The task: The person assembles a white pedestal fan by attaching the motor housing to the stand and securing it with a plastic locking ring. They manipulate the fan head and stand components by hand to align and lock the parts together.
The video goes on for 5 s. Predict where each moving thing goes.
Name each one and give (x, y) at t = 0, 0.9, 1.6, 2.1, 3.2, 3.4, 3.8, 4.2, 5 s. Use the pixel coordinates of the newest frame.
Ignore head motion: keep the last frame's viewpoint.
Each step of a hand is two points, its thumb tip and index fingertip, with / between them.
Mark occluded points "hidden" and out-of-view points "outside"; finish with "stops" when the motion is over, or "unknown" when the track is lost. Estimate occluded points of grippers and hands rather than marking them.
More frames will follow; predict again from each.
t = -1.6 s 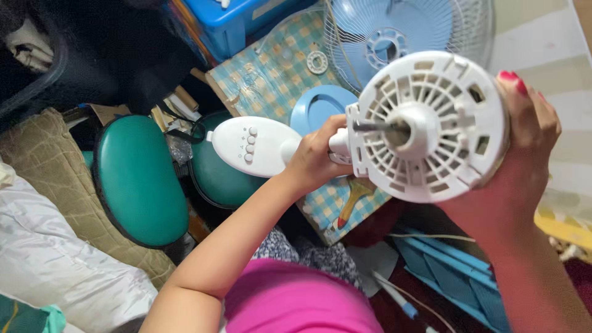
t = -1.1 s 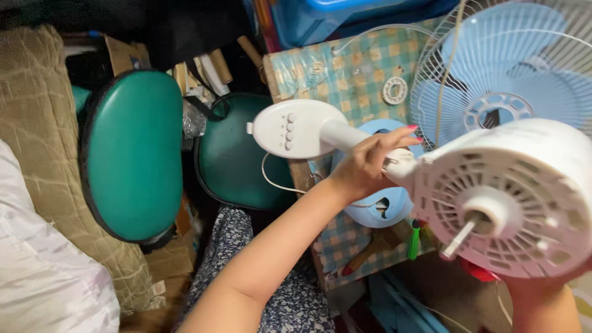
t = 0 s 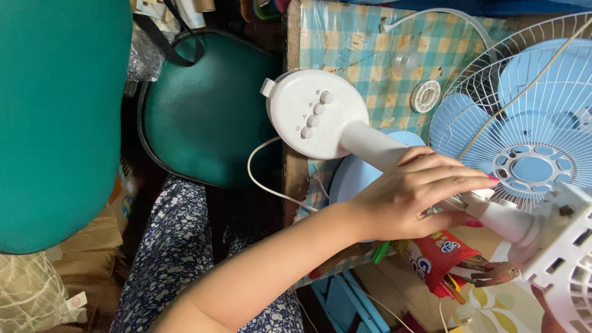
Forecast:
white fan body (motor housing and stand): (467, 203) (463, 203) (462, 196) (466, 199) (481, 201) (484, 198) (465, 185) (462, 185) (484, 217)
left hand: (463, 225)/(491, 183) (443, 223)/(470, 173) (446, 215)/(466, 164) (465, 239)/(492, 180) (484, 253)/(532, 177) (478, 251)/(535, 177) (441, 214)/(480, 141) (431, 206)/(463, 152) (463, 223)/(483, 174)
right hand: (578, 264)/outside (564, 263)/outside (558, 262)/outside (548, 266)/(580, 240) (488, 233)/(505, 202) (478, 212)/(493, 182) (477, 209)/(487, 179) (484, 206)/(492, 184) (541, 262)/(512, 222)

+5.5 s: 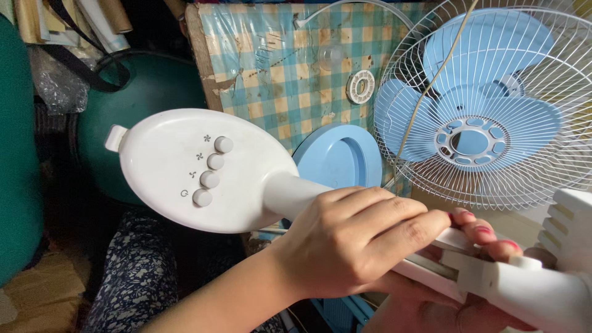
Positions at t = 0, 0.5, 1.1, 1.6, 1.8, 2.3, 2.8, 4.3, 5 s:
white fan body (motor housing and stand): (458, 266) (470, 248) outside outside hidden hidden hidden outside outside
left hand: (428, 245)/(439, 211) (460, 293)/(449, 213) outside outside unknown
right hand: (564, 295)/(506, 231) (529, 294)/(499, 221) outside outside unknown

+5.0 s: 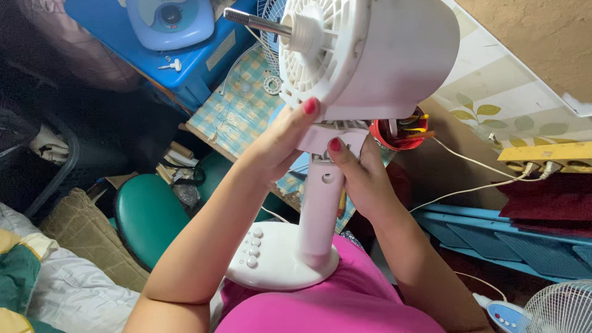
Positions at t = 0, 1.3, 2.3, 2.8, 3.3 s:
white fan body (motor housing and stand): (326, 148) (309, 154) (312, 150) (326, 135) (349, 138)
left hand: (310, 107)/(337, 90) (302, 142)/(317, 112) (310, 136)/(311, 107) (344, 120)/(329, 63) (406, 51)/(407, 30)
right hand: (336, 143)/(326, 122) (339, 164)/(303, 142) (299, 189)/(298, 173) (317, 155)/(308, 122) (372, 114)/(354, 70)

